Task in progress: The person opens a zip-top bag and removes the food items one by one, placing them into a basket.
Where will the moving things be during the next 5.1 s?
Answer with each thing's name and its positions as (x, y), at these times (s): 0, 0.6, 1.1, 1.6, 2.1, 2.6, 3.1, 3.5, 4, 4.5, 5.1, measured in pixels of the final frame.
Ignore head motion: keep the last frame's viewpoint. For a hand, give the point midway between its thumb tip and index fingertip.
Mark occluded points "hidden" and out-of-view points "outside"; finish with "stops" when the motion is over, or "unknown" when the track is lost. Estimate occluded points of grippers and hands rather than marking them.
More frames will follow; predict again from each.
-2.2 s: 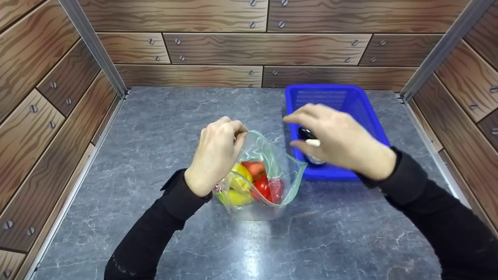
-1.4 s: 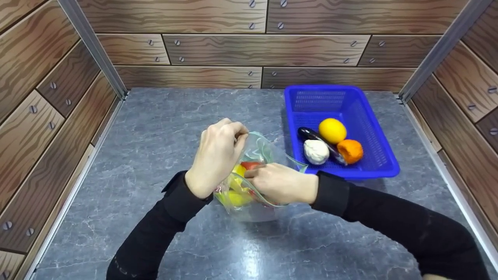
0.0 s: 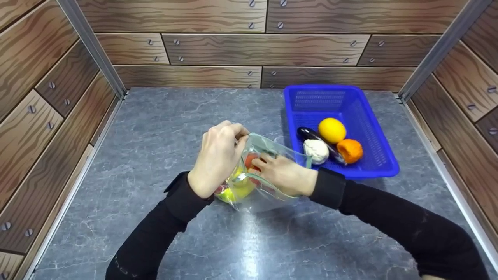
red bell pepper: (258, 176) (282, 177) (312, 134) (319, 106) (310, 109) (305, 111) (302, 116) (307, 119) stops
right hand: (265, 179) (283, 183) (313, 141) (320, 113) (313, 115) (309, 118) (306, 122) (306, 112) (304, 117) (267, 165) (244, 170)

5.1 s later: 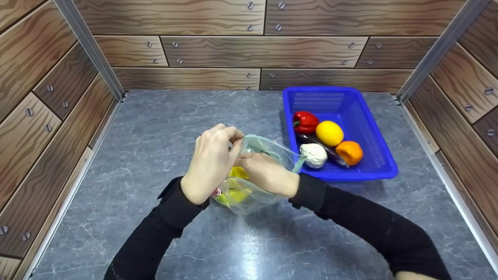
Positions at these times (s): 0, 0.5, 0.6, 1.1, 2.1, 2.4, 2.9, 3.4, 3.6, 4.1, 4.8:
yellow-green pear-like fruit: (238, 177) hidden hidden hidden (281, 165) (315, 137) (336, 101) (337, 99) (334, 103) (331, 108) (323, 115)
right hand: (242, 173) (234, 180) (235, 182) (239, 169) (280, 168) (310, 140) (334, 107) (338, 105) (337, 109) (336, 115) (337, 114)

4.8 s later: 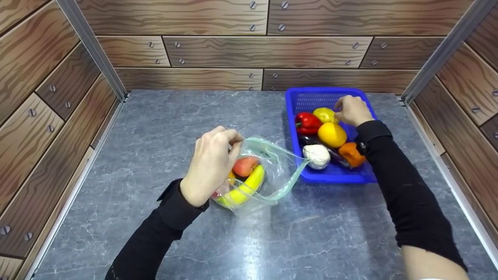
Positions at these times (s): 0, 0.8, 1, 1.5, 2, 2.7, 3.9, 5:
clear zip-top bag with green seal: (258, 175) (258, 175) (257, 175) (254, 177) (254, 177) (247, 173) (248, 172) (257, 170)
pinkish-red apple: (245, 166) (245, 166) (245, 166) (245, 166) (245, 166) hidden (260, 169) (344, 150)
right hand: (340, 116) (318, 127) (300, 149) (254, 174) (248, 173) (244, 164) (261, 175) (343, 154)

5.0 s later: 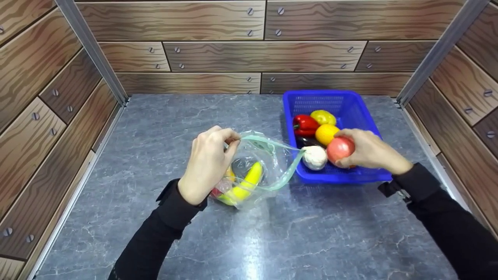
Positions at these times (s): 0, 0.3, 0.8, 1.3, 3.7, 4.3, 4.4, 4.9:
pinkish-red apple: (340, 150) (336, 161) stops
yellow banana: (247, 186) (247, 186) (247, 186) (247, 186) (235, 188) (242, 170) (242, 167) (252, 164)
right hand: (340, 154) (338, 164) (336, 167) (326, 149) (252, 189) (242, 173) (242, 173) (255, 170)

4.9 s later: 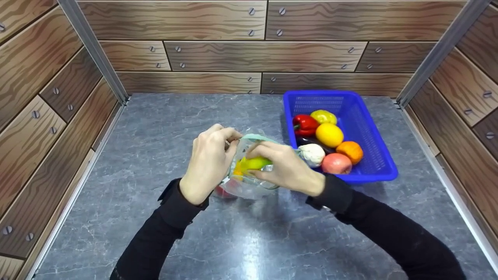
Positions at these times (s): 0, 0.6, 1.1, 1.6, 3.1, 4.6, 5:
yellow banana: (254, 163) (313, 132) (342, 121) (328, 143) (329, 152) stops
dark red tomato: (226, 189) (226, 189) (226, 189) (226, 189) (226, 189) (224, 187) (235, 168)
right hand: (255, 170) (324, 133) (358, 113) (339, 135) (304, 151) (228, 173) (236, 170)

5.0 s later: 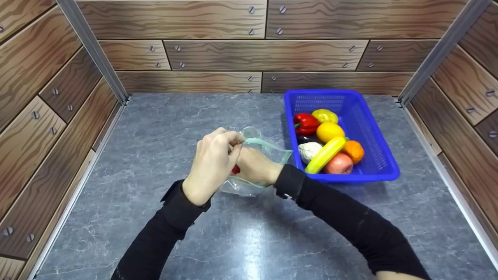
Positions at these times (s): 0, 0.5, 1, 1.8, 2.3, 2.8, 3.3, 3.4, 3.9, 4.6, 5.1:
dark red tomato: (236, 169) (256, 166) (311, 159) (371, 151) (361, 160) (364, 166) stops
right hand: (237, 170) (256, 172) (306, 167) (364, 157) (360, 167) (358, 158) (309, 158) (289, 162) (247, 167) (232, 163) (227, 165)

